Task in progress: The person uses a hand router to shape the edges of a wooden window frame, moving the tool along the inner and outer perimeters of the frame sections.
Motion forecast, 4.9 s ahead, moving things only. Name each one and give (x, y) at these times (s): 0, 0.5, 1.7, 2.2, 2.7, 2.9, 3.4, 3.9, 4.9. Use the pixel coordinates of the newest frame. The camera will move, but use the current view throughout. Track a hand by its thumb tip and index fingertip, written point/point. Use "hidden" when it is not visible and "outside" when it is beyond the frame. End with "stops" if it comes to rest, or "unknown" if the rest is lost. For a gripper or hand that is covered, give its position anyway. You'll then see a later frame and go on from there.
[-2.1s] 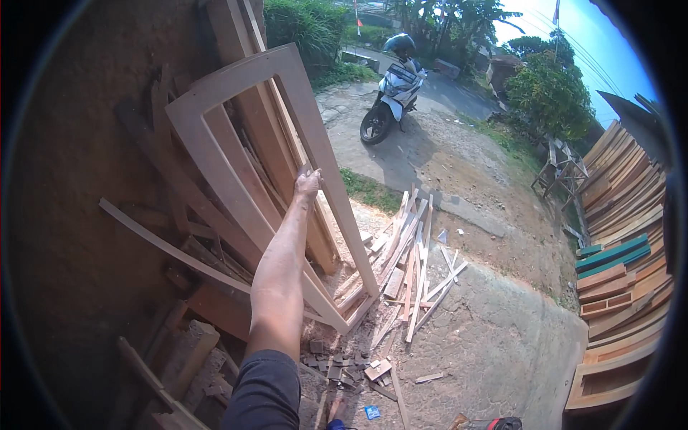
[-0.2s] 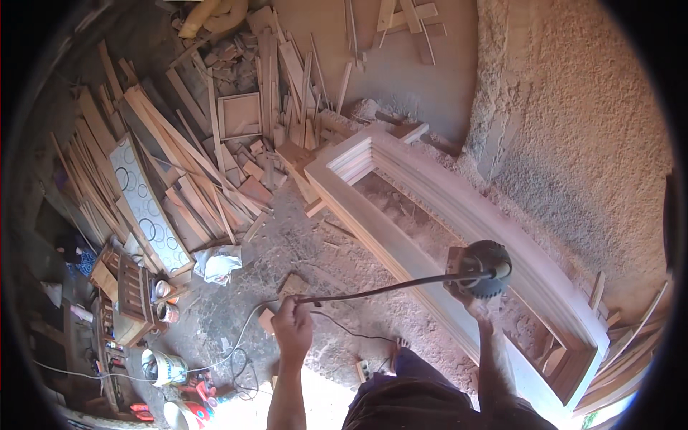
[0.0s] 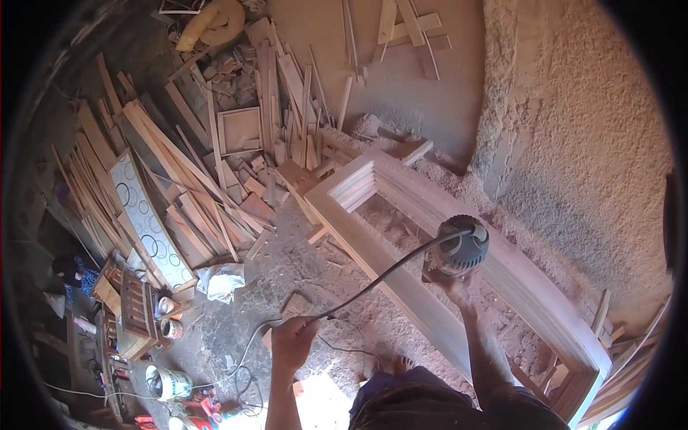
black and red corded hand router: (457, 249) (420, 185) (391, 164) (391, 166) (378, 170) (369, 177) (339, 192) (335, 189) (377, 164)
left hand: (316, 325)/(312, 323) (346, 275)/(352, 275) (372, 188)/(383, 173) (368, 189)/(389, 170) (357, 191)/(377, 175) (354, 190)/(367, 182) (330, 181)/(343, 190) (328, 190)/(342, 195) (360, 180)/(373, 177)
right hand: (425, 273)/(434, 258) (393, 207)/(406, 191) (365, 167)/(373, 160) (367, 172)/(375, 166) (354, 174)/(372, 167) (347, 184)/(365, 177) (323, 201)/(343, 191) (318, 193)/(339, 178) (356, 171)/(376, 163)

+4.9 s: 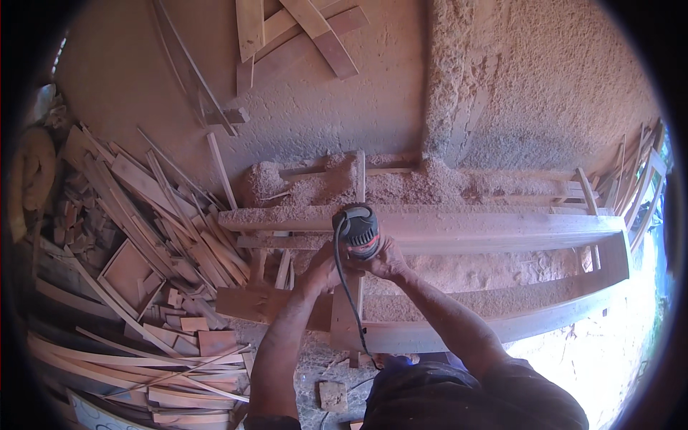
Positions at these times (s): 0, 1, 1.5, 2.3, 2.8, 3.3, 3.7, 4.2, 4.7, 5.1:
black and red corded hand router: (357, 233) (361, 222) (347, 289) (334, 311) (345, 319) (401, 320) (423, 326) (380, 326) (330, 321) (321, 323)
left hand: (355, 267)/(357, 247) (365, 254)/(364, 235) (365, 312)/(366, 293) (372, 327)/(332, 318) (388, 326)/(369, 313) (435, 326)/(419, 316) (448, 332)/(421, 328) (416, 329)/(400, 323) (377, 331)/(360, 318) (365, 337)/(349, 323)
right hand: (348, 264)/(356, 232) (351, 252)/(355, 230) (343, 315)/(347, 283) (370, 341)/(331, 322) (381, 340)/(345, 324) (436, 339)/(399, 324) (448, 339)/(411, 325) (413, 343)/(383, 324) (369, 344)/(331, 317) (355, 345)/(325, 318)

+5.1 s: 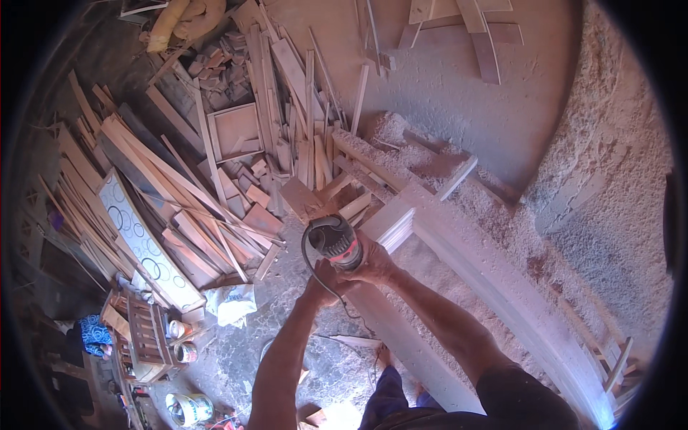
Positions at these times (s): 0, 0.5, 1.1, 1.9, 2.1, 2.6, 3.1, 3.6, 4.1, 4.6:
black and red corded hand router: (337, 243) (360, 225) (346, 248) (408, 311) (418, 327) (459, 369) (488, 407) (486, 410) (451, 368) (414, 327)
left hand: (357, 286)/(357, 266) (371, 274)/(373, 244) (372, 292)/(370, 269) (429, 350)/(428, 323) (435, 363)/(439, 339) (470, 396)/(472, 374) (485, 423)/(476, 402) (487, 425)/(482, 407) (462, 394)/(452, 374) (434, 361)/(431, 338)
right hand: (341, 276)/(341, 239) (355, 259)/(367, 223) (355, 290)/(352, 247) (415, 353)/(406, 310) (426, 366)/(417, 325) (461, 407)/(459, 371) outside/(490, 409) outside/(488, 409) (455, 403)/(453, 374) (425, 369)/(418, 331)

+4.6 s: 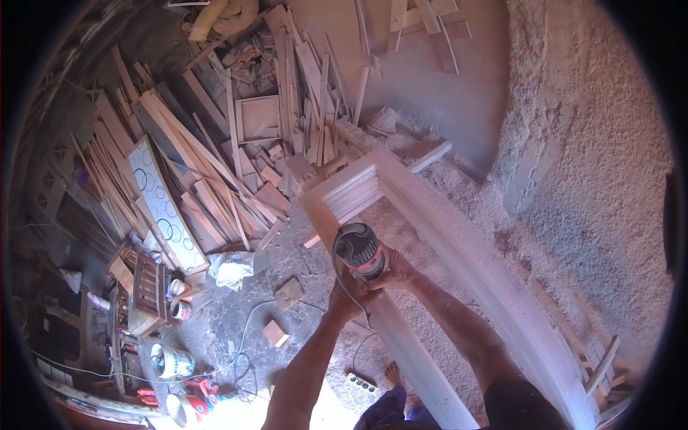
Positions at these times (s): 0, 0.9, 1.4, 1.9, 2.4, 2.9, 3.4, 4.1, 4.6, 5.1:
black and red corded hand router: (360, 253) (345, 226) (407, 311) (439, 348) (462, 382) (491, 423) (492, 418) (450, 362) (415, 311) (466, 387)
left hand: (379, 294)/(379, 273) (368, 273)/(371, 251) (422, 352)/(407, 319) (444, 384)/(432, 354) (465, 413)/(451, 382) outside/(483, 420) outside/(473, 416) (454, 394)/(434, 364) (425, 354)/(418, 325) (467, 416)/(458, 388)
right hand: (364, 290)/(362, 255) (350, 268)/(348, 231) (406, 353)/(404, 313) (433, 392)/(432, 351) (456, 421)/(459, 383) outside/(483, 426) outside/(483, 423) (444, 403)/(445, 362) (417, 365)/(414, 320) (459, 424)/(462, 400)

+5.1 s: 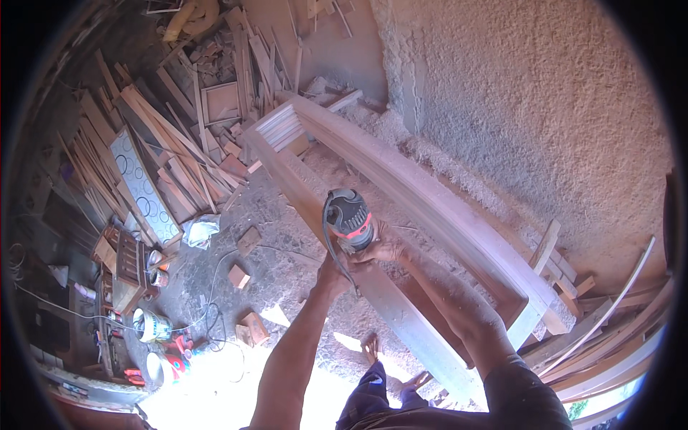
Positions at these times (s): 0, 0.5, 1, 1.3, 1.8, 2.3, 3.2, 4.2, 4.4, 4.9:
black and red corded hand router: (349, 220) (386, 265) (426, 306) (440, 327) (441, 327) (383, 264) (451, 334) (467, 351) (471, 352) (462, 346)
left hand: (369, 266)/(351, 232) (395, 295)/(385, 274) (404, 321)/(416, 310) (448, 355)/(429, 329) (440, 358)/(427, 332) (403, 305)/(374, 271) (455, 365)/(435, 336) (471, 371)/(447, 355) (470, 372)/(449, 354) (458, 369)/(436, 348)
right hand: (352, 260)/(346, 229) (389, 310)/(381, 268) (426, 348)/(417, 299) (439, 363)/(433, 328) (442, 364)/(431, 319) (387, 304)/(378, 264) (450, 371)/(440, 324) (470, 377)/(447, 357) (473, 380)/(449, 358) (459, 377)/(448, 334)

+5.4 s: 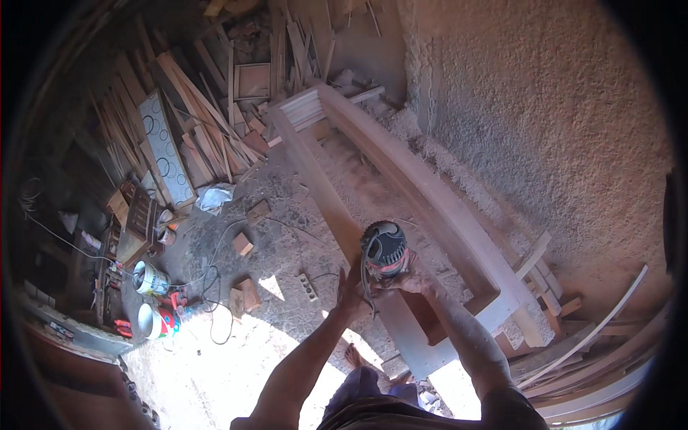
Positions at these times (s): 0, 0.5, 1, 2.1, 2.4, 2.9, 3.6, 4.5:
black and red corded hand router: (385, 250) (339, 178) (315, 152) (378, 159) (405, 214) (382, 352) outside outside
rectangular wooden window frame: (384, 210) (384, 210) (384, 210) (384, 210) (387, 220) (404, 219) (365, 195) (428, 168)
left hand: (388, 294)/(370, 256) (344, 219)/(333, 194) (323, 190)/(314, 163) (350, 135)/(353, 140) (372, 132)/(373, 140) (379, 109)/(382, 116) (280, 27)/(294, 25) (328, 177)/(341, 176)
right hand: (375, 287)/(377, 244) (329, 209)/(332, 186) (309, 174)/(314, 152) (360, 170)/(374, 152) (385, 210)/(407, 200) (389, 313)/(412, 333) (332, 427)/outside (326, 411)/outside

